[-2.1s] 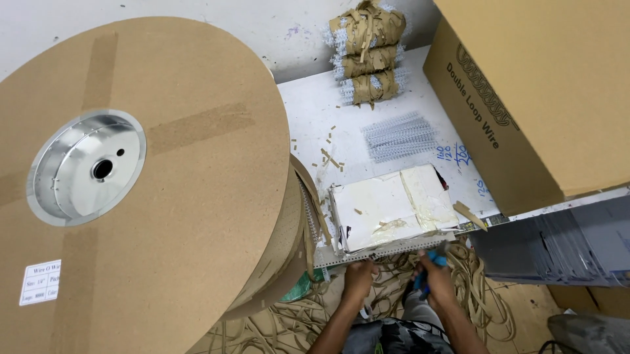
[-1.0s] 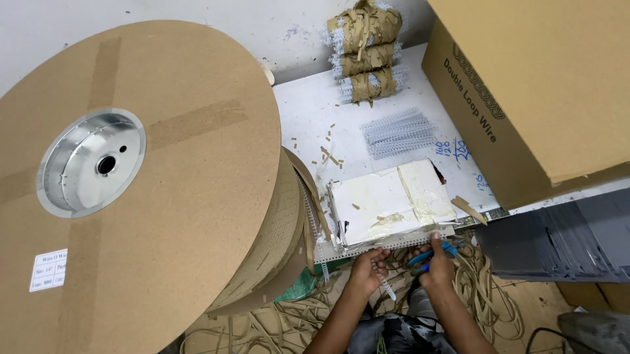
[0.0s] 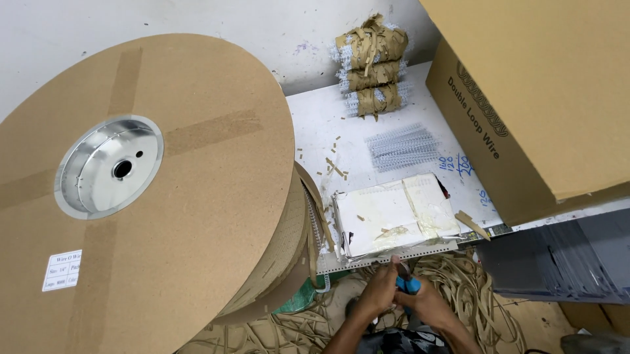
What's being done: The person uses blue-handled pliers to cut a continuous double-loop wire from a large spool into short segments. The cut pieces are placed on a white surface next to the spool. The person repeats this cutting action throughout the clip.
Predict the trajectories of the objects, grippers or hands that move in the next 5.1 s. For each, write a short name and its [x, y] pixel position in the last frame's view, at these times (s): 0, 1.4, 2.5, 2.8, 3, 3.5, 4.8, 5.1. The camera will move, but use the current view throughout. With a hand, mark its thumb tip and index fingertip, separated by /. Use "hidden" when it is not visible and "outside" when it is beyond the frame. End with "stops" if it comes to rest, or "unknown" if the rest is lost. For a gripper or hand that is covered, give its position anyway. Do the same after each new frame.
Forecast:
blue-handled pliers: [407, 282] [390, 278] [446, 261] [461, 270] [459, 241] [405, 290] [442, 268] [438, 271]
continuous double-loop wire strand: [379, 310] [379, 310] [390, 296] [382, 316] [379, 300] [381, 315] [385, 274] [386, 290]
short double-loop wire segment: hidden hidden [413, 254] [418, 269] [406, 243] hidden hidden hidden
left hand: [397, 256]/[408, 285] [377, 266]/[378, 274] [384, 260]/[383, 259] [389, 275]/[392, 273] [376, 245]/[373, 234] [400, 258]/[409, 294] [385, 282]/[382, 296] [386, 295]/[387, 290]
right hand: [394, 290]/[394, 293] [388, 287]/[388, 292] [443, 242]/[442, 249] [449, 256]/[448, 255] [445, 232]/[445, 233] [390, 296]/[390, 301] [429, 253]/[434, 256] [427, 260]/[428, 259]

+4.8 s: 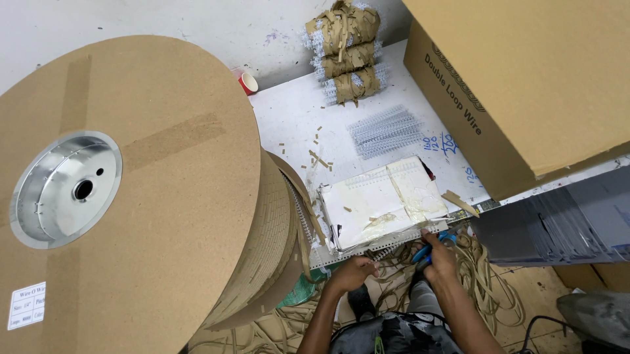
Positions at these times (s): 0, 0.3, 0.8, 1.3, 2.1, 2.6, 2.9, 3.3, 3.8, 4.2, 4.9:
blue-handled pliers: [435, 244] [431, 247] [437, 242] [435, 247] [384, 259] [397, 260] [434, 241] [441, 240] [449, 202] [424, 208] [444, 236]
continuous double-loop wire strand: [379, 256] [382, 271] [350, 300] [368, 301] [373, 296] [381, 288] [383, 290] [386, 291] [373, 278] [374, 253] [377, 261]
short double-loop wire segment: hidden hidden hidden hidden hidden [396, 238] [401, 240] [403, 240] [392, 202] hidden hidden
left hand: [380, 264]/[378, 278] [382, 276]/[383, 272] [373, 254]/[370, 269] [370, 252]/[370, 264] [372, 256]/[375, 256] [374, 242]/[385, 246] [376, 246]/[381, 246] [379, 249]/[379, 248] [360, 213]/[351, 199] [370, 202]/[382, 206] [381, 274]/[375, 281]
right hand: [421, 231]/[427, 233] [419, 238]/[421, 237] [426, 231]/[427, 231] [417, 243]/[419, 251] [391, 272]/[381, 259] [384, 265]/[390, 267] [426, 226]/[426, 230] [430, 228]/[431, 229] [433, 199]/[429, 195] [404, 215]/[402, 208] [428, 228]/[441, 232]

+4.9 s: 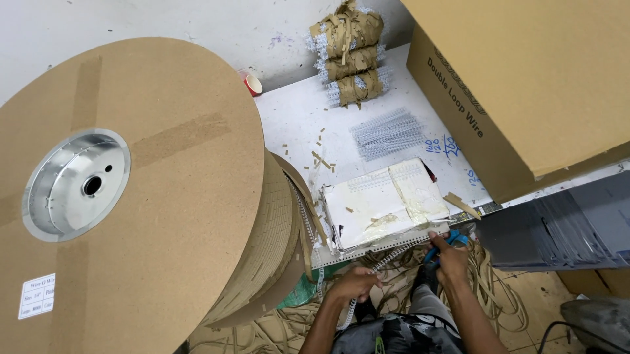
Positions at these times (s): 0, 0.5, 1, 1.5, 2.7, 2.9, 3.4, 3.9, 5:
blue-handled pliers: [446, 241] [420, 259] [386, 265] [424, 257] [448, 207] [437, 198] [413, 230] [442, 246] [387, 265]
continuous double-loop wire strand: [379, 265] [368, 304] [377, 301] [386, 296] [390, 280] [372, 262] [384, 284] [385, 270] [372, 301]
short double-loop wire segment: hidden hidden hidden [400, 245] [394, 209] [384, 196] hidden hidden hidden
left hand: [382, 278]/[377, 286] [369, 251]/[376, 271] [374, 258]/[376, 260] [378, 249]/[377, 253] [364, 211]/[364, 204] [357, 202]/[355, 193] [380, 210]/[398, 220] [393, 281]/[392, 284] [373, 257]/[376, 262]
right hand: [430, 232]/[443, 237] [406, 261]/[413, 270] [383, 272]/[379, 266] [412, 247]/[413, 260] [434, 201]/[427, 200] [422, 193]/[415, 191] [392, 241]/[392, 237] [427, 239]/[432, 239] [390, 277]/[386, 265]

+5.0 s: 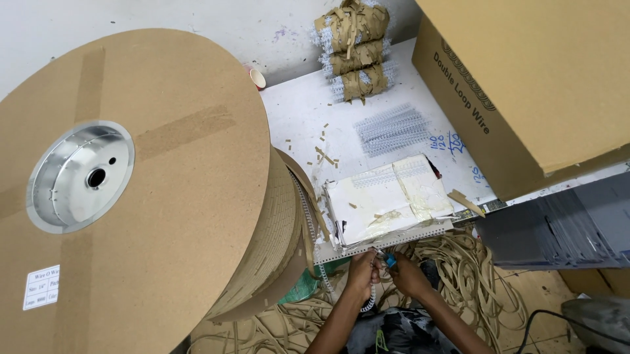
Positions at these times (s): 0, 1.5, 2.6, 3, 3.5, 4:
blue-handled pliers: [388, 260] [456, 246] [416, 252] [441, 249] [447, 242] [400, 268]
continuous double-loop wire strand: [372, 295] [375, 307] [374, 292] [401, 262] [376, 253] [376, 277]
left hand: [374, 251]/[377, 256] [389, 256]/[391, 254] [406, 229]/[411, 264] [411, 267]/[409, 271] [377, 258]/[375, 271] [376, 255]/[387, 257]
right hand: [391, 271]/[387, 259] [444, 234]/[444, 237] [399, 264]/[401, 264] [429, 240]/[435, 242] [436, 230]/[441, 235] [392, 272]/[395, 270]

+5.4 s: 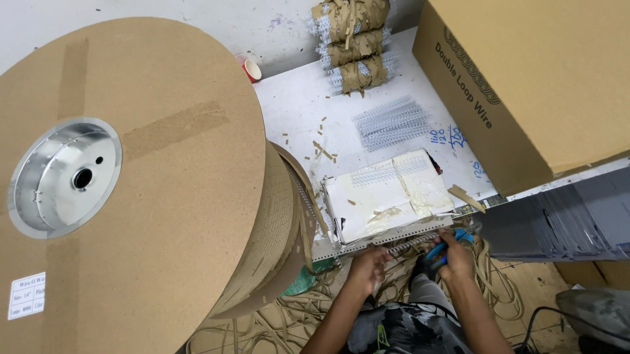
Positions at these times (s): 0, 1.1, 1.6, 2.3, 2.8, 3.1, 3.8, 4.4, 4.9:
blue-handled pliers: [452, 239] [381, 248] [381, 267] [403, 273] [413, 278] [417, 288] [411, 280] [399, 276] [425, 281]
continuous double-loop wire strand: [375, 288] [371, 274] [310, 302] [287, 233] [319, 279] [324, 281] [335, 251] [329, 261] [324, 272]
left hand: [385, 253]/[387, 255] [360, 238]/[365, 247] [299, 332]/[296, 311] [281, 281]/[291, 284] [319, 328]/[334, 315] [314, 296]/[320, 294] [332, 275]/[342, 261] [152, 46]/[203, 27] unknown
right hand: [439, 229]/[437, 234] [365, 265]/[370, 264] [372, 277]/[372, 283] [396, 279]/[391, 284] [402, 281]/[397, 284] [402, 288]/[397, 290] [400, 291]/[398, 290] [387, 280]/[387, 284] [415, 277]/[409, 286]

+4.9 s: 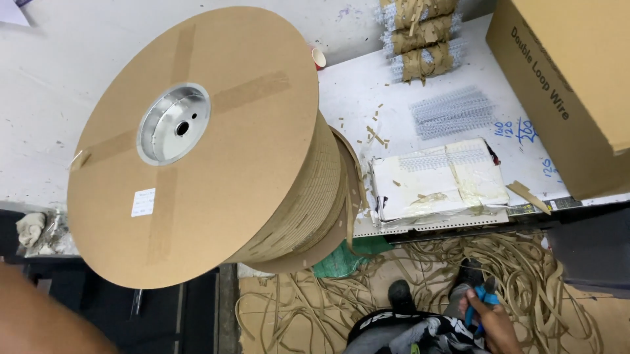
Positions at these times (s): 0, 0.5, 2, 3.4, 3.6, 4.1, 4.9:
blue-handled pliers: [481, 297] [445, 296] [505, 243] [497, 244] [500, 241] [503, 238] [504, 179]
continuous double-loop wire strand: [371, 263] [365, 272] [404, 250] [418, 284] [427, 274] [441, 280] [397, 242]
short double-loop wire segment: hidden hidden hidden [457, 235] [458, 233] [460, 229] [439, 168]
right hand: [469, 291]/[461, 299] [426, 302]/[418, 297] [492, 227]/[498, 234] [494, 223]/[485, 238] [494, 220]/[491, 233] [493, 219]/[490, 228] [487, 170]/[477, 171]

